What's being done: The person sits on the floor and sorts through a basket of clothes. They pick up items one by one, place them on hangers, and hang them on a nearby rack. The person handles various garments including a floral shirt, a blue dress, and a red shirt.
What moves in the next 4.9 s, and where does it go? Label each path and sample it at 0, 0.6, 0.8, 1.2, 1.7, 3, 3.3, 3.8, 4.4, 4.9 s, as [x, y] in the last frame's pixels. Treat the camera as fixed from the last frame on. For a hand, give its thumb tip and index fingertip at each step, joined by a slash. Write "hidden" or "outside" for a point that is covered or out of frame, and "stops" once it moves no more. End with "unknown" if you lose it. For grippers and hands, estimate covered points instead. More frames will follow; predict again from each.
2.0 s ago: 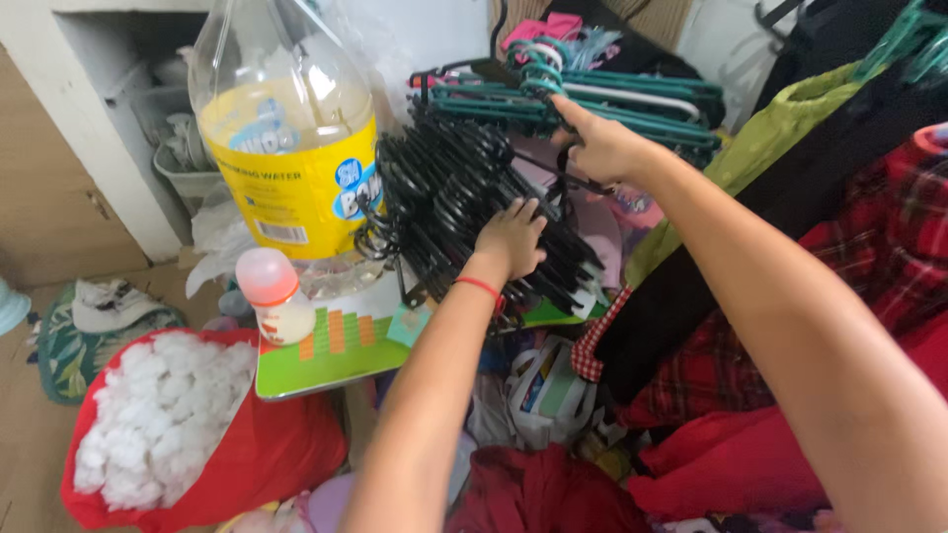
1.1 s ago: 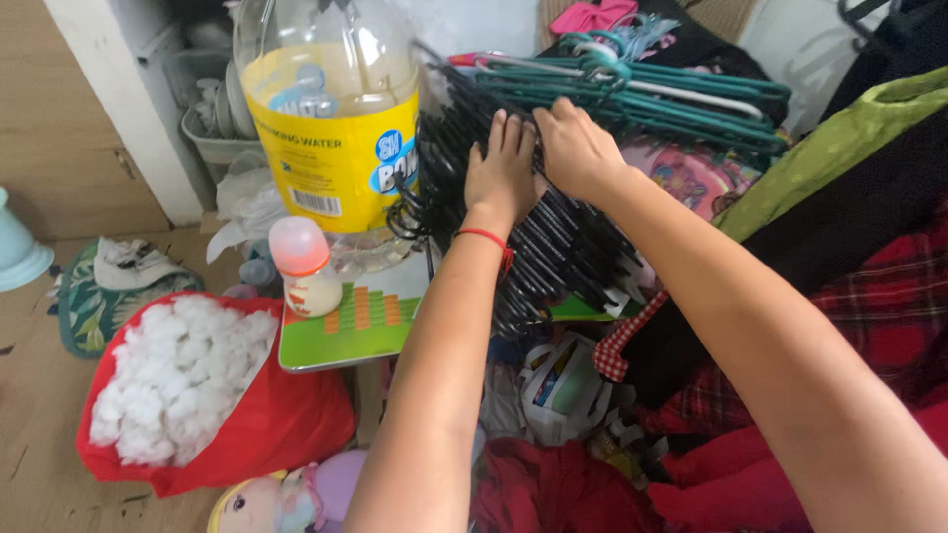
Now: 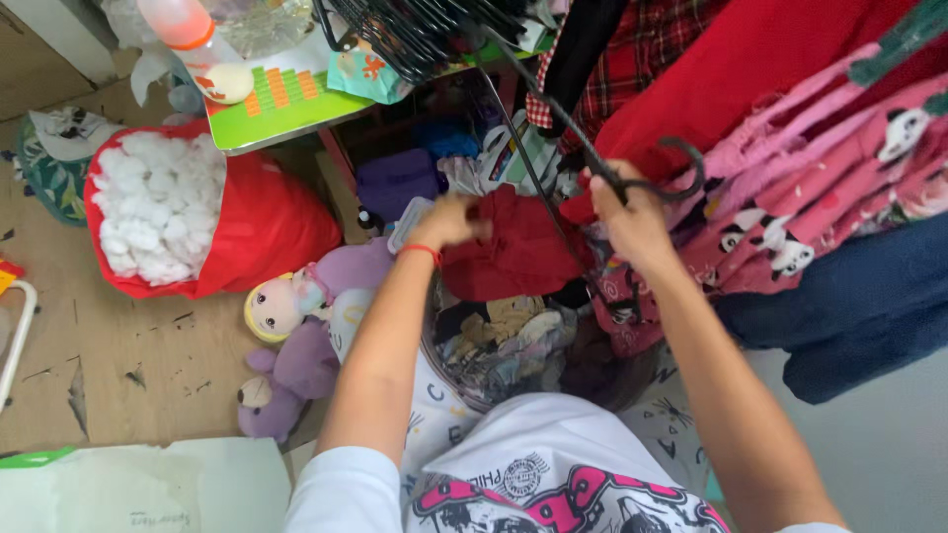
black plastic hanger: [570, 166] [603, 207] [602, 203] [543, 195] [619, 144] [519, 196] [512, 137] outside outside outside
dark red t-shirt: [511, 244] [511, 244] [516, 268] [499, 284] [510, 249] [457, 232] [472, 230] [453, 158] [418, 228] [506, 154]
left hand: [475, 220]/[473, 199] [483, 339]/[481, 327] [475, 300]/[466, 282] [518, 227]/[518, 232] [439, 223]/[441, 217] [353, 164]/[382, 122] [483, 139]/[472, 91] outside outside outside
right hand: [598, 178]/[591, 172] [617, 225]/[612, 222] [608, 231]/[613, 227] [535, 277]/[565, 244] [593, 199]/[622, 172] [537, 201]/[555, 208] [536, 122]/[552, 114] [527, 202]/[548, 128] [607, 293]/[608, 237] [811, 79]/outside

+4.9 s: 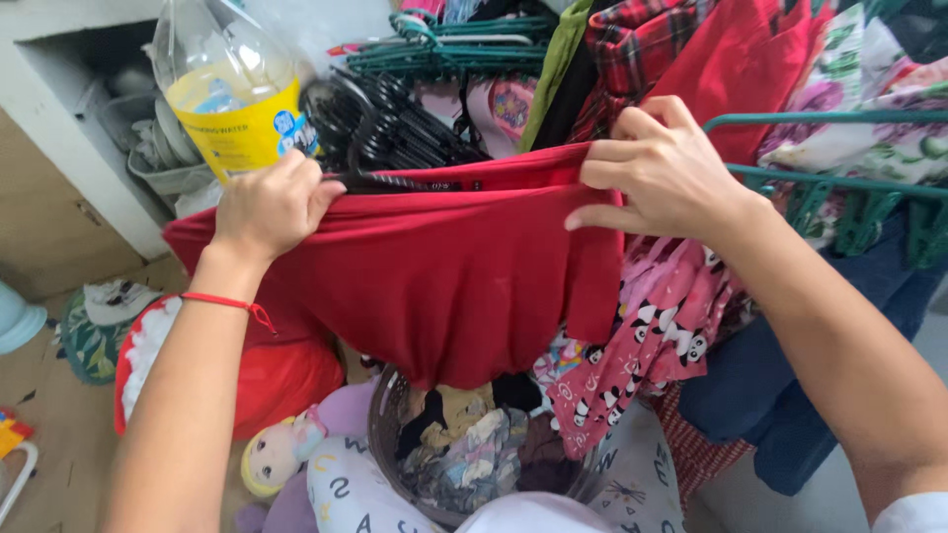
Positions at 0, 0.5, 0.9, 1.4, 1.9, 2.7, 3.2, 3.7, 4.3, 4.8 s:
black plastic hanger: [388, 181] outside outside outside outside outside outside hidden hidden hidden
dark red t-shirt: [430, 274] [491, 185] [560, 150] [626, 141] [671, 144] [645, 144] [634, 147] [560, 296] stops
dark gray cartoon-print garment: [471, 459] [471, 459] [471, 459] [471, 459] [471, 459] [471, 459] [471, 459] [471, 459] [471, 459] [442, 426]
left hand: [340, 179]/[305, 186] [329, 84]/[285, 45] [473, 94]/[426, 42] [609, 22]/outside [708, 12]/[712, 0] [679, 37]/[680, 11] [653, 59]/[650, 30] [540, 246]/[528, 231] [436, 298]/[427, 294] [452, 395]/[456, 393]
right hand: [567, 230]/[588, 182] [603, 28]/outside outside outside outside outside outside unknown

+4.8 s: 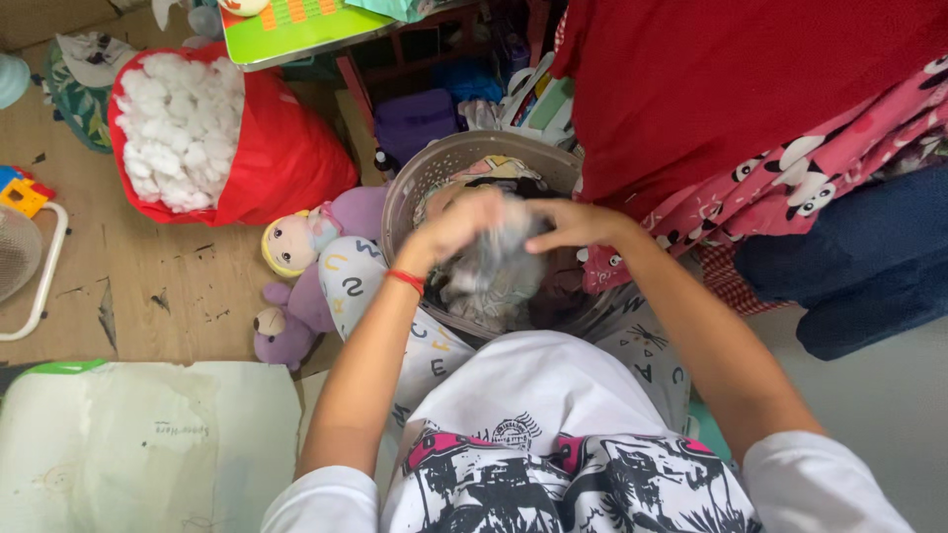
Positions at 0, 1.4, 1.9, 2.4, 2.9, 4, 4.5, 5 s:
dark gray cartoon-print garment: [496, 255] [532, 204] [513, 252] [605, 108] [526, 213] [518, 212] [503, 235] [514, 219]
left hand: [502, 222]/[506, 220] [477, 212]/[465, 207] [496, 254]/[474, 234] [473, 202]/[464, 166] [431, 138]/[448, 134] [396, 170]/[404, 158] [505, 265]/[499, 248] [503, 96]/[512, 104]
right hand: [532, 251]/[517, 219] [591, 166]/[587, 172] [542, 212]/[558, 202] outside/[780, 26] [596, 176]/[610, 147] [632, 134]/[638, 81] [533, 247]/[533, 234] [562, 205]/[570, 198]

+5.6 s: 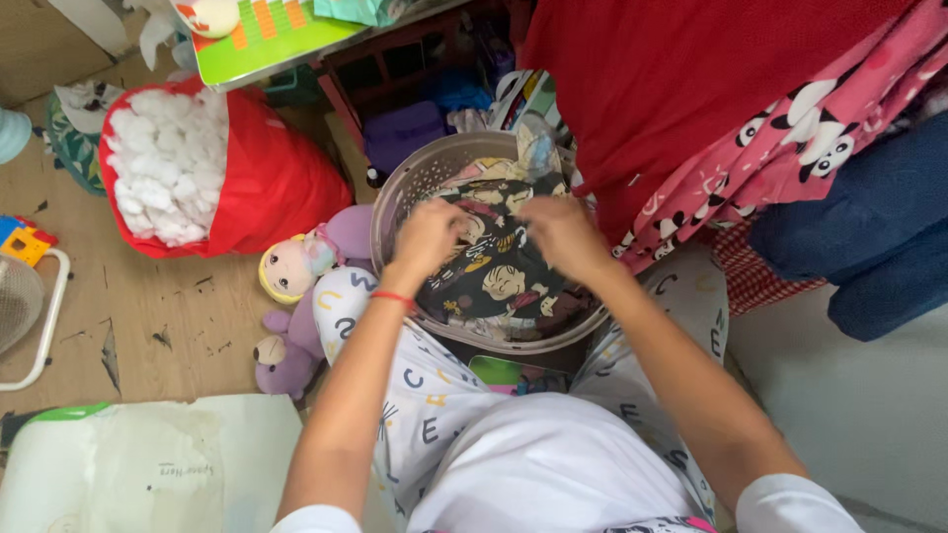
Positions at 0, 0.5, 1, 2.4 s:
dark gray cartoon-print garment: [496, 252] [499, 248] [485, 232] [463, 188]
left hand: [452, 229]/[456, 219] [483, 191]/[477, 197] [360, 127]/[362, 132] outside/[264, 24]
right hand: [540, 231]/[530, 211] [529, 265]/[528, 236] [600, 260]/[596, 256] [576, 46]/[584, 80]

